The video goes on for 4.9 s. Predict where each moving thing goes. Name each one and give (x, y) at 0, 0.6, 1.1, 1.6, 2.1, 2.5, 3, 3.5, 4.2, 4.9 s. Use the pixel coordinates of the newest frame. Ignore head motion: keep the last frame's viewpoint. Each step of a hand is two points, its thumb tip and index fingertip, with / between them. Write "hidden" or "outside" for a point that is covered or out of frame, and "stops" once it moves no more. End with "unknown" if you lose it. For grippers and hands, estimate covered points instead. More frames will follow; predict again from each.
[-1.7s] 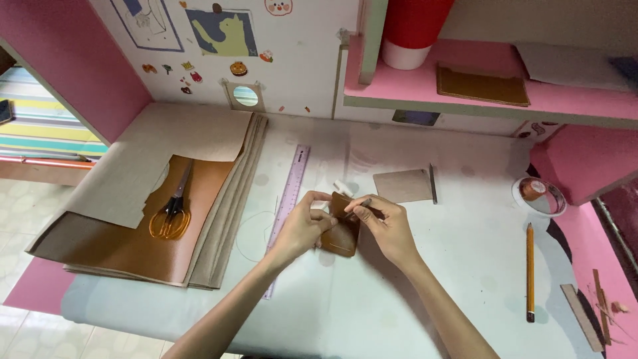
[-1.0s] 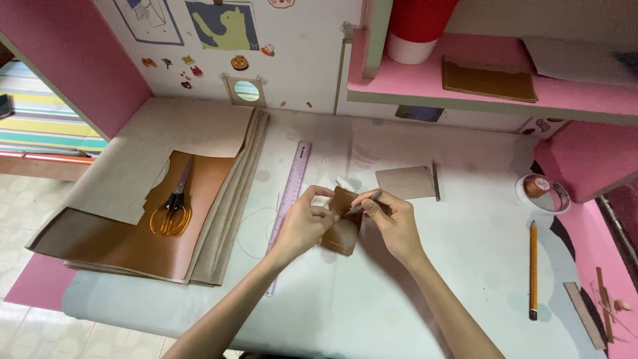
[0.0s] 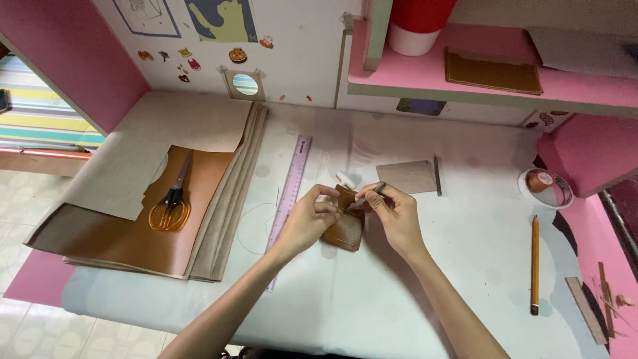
slim metal leather punch: (366, 196) (366, 196) (360, 200) (358, 202) (350, 196) (341, 209) hidden hidden hidden hidden
left hand: (335, 219)/(339, 197) (336, 219)/(340, 198) (333, 222)/(339, 199) (330, 214)/(336, 194) (347, 201)/(355, 188) (352, 202)/(356, 195) (335, 216)/(337, 223) (323, 209)/(324, 221) (321, 209)/(328, 213) (334, 213)/(333, 227)
right hand: (365, 190)/(356, 198) (364, 190)/(355, 199) (352, 199)/(348, 205) (349, 201)/(346, 207) (344, 201)/(346, 210) (340, 219)/(343, 190) (319, 174)/(305, 178) (282, 182)/(304, 198) (280, 184)/(302, 194) (297, 185)/(318, 204)

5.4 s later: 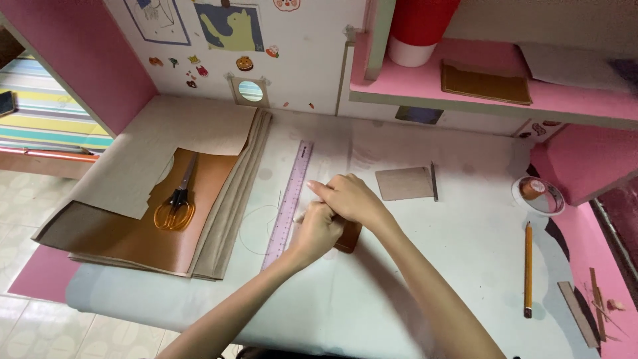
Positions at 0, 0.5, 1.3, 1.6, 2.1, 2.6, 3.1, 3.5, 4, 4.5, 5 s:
left hand: (339, 218)/(338, 231) (332, 211)/(336, 218) (330, 212)/(332, 223) (337, 218)/(335, 229) (331, 214)/(328, 227) (330, 215)/(334, 224) (334, 218)/(331, 230) (327, 212)/(331, 221) (338, 220)/(335, 231) (329, 213)/(330, 224) (343, 212)/(350, 208)
right hand: (313, 187)/(327, 213) (296, 183)/(314, 203) (297, 186)/(316, 207) (308, 189)/(334, 212) (300, 192)/(317, 212) (301, 190)/(320, 211) (311, 192)/(326, 213) (295, 193)/(311, 204) (319, 198)/(323, 213) (299, 188)/(312, 207) (336, 155)/(328, 172)

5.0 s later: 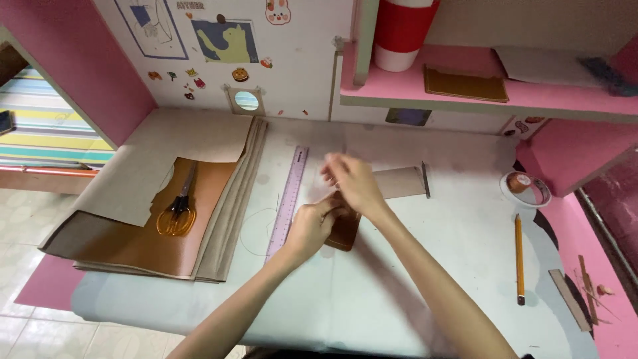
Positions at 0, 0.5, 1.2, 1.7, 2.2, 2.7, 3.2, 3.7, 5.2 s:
slim metal leather punch: hidden (338, 200) (321, 195) (329, 197) (333, 201) (346, 207) (342, 204) hidden hidden
left hand: (339, 211)/(345, 207) (340, 213)/(338, 213) (327, 199)/(331, 203) (333, 204)/(333, 209) (337, 207)/(334, 213) (339, 214)/(340, 214) (338, 215)/(338, 214) (326, 210)/(334, 217) (329, 215)/(324, 215)
right hand: (330, 156)/(323, 173) (346, 234)/(348, 228) (342, 239)/(342, 238) (342, 238)/(342, 237) (343, 238)/(343, 236) (345, 237)/(345, 237) (343, 195)/(341, 195) (328, 191)/(326, 191) (286, 204)/(306, 208)

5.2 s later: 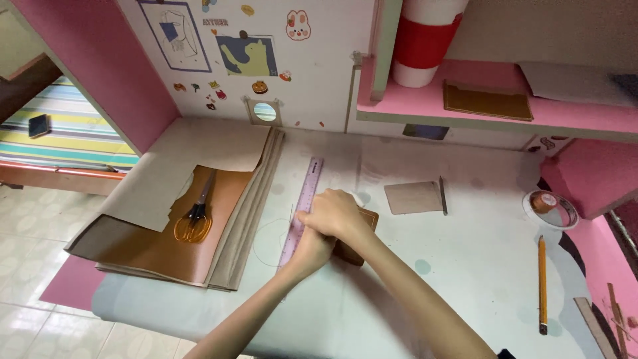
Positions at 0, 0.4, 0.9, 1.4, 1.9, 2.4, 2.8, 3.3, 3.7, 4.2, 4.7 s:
left hand: (341, 229)/(337, 229) (344, 230)/(342, 234) (333, 225)/(335, 233) (347, 230)/(342, 235) (352, 230)/(347, 237) (345, 233)/(346, 242) (335, 229)/(338, 226) (331, 227)/(331, 235) (354, 230)/(351, 235) (329, 229)/(339, 225) (337, 226)/(343, 227)
right hand: (299, 217)/(319, 221) (304, 212)/(328, 228) (307, 213)/(326, 225) (307, 212)/(326, 226) (321, 212)/(338, 230) (308, 219)/(324, 226) (304, 217)/(328, 228) (304, 216)/(318, 227) (329, 207)/(341, 224) (302, 214)/(323, 225) (310, 214)/(326, 223)

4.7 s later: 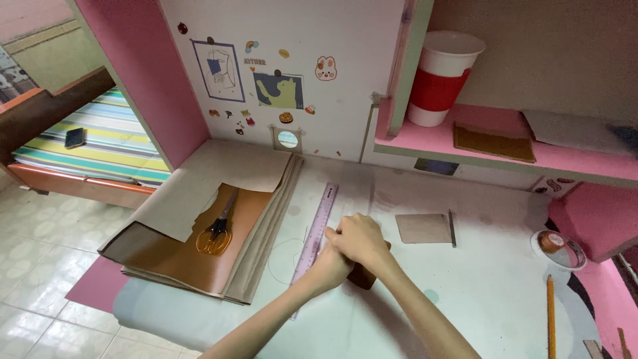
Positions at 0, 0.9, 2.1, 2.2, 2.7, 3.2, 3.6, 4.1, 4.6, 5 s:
left hand: (351, 249)/(357, 250) (352, 253)/(349, 263) (362, 251)/(362, 256) (363, 248)/(370, 253) (355, 253)/(369, 257) (350, 252)/(357, 257) (357, 256)/(367, 260) (359, 242)/(365, 250) (362, 243)/(353, 256) (343, 239)/(354, 247)
right hand: (327, 234)/(341, 244) (324, 233)/(337, 246) (342, 233)/(343, 246) (348, 224)/(339, 240) (369, 229)/(347, 237) (360, 224)/(358, 250) (385, 235)/(383, 256) (369, 223)/(349, 226) (367, 283)/(365, 271) (367, 280)/(366, 273)

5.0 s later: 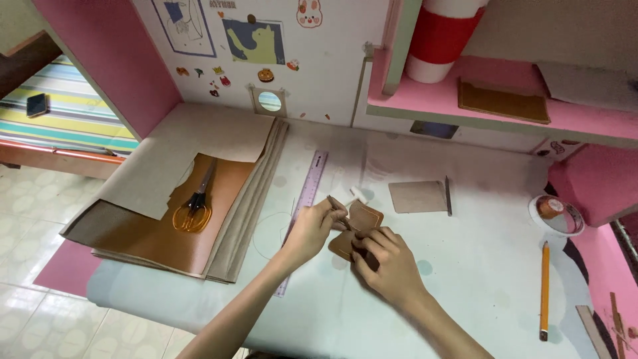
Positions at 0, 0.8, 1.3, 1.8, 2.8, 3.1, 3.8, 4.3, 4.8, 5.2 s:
slim metal leather punch: (338, 211) (339, 211) (341, 213) (342, 214) (355, 214) (359, 214) hidden hidden hidden hidden
left hand: (330, 212)/(342, 220) (332, 211)/(344, 218) (344, 211)/(349, 215) (347, 214)/(350, 219) (349, 223)/(347, 229) (339, 208)/(347, 183) (399, 213)/(380, 216) (402, 223)/(381, 220) (398, 215)/(381, 212) (394, 213)/(378, 211)
right hand: (356, 254)/(355, 247) (357, 255)/(356, 248) (354, 254)/(359, 253) (355, 254)/(360, 253) (355, 210)/(352, 206) (367, 200)/(356, 218) (344, 215)/(336, 197) (373, 228)/(365, 215) (378, 245)/(371, 235) (383, 255)/(377, 249)

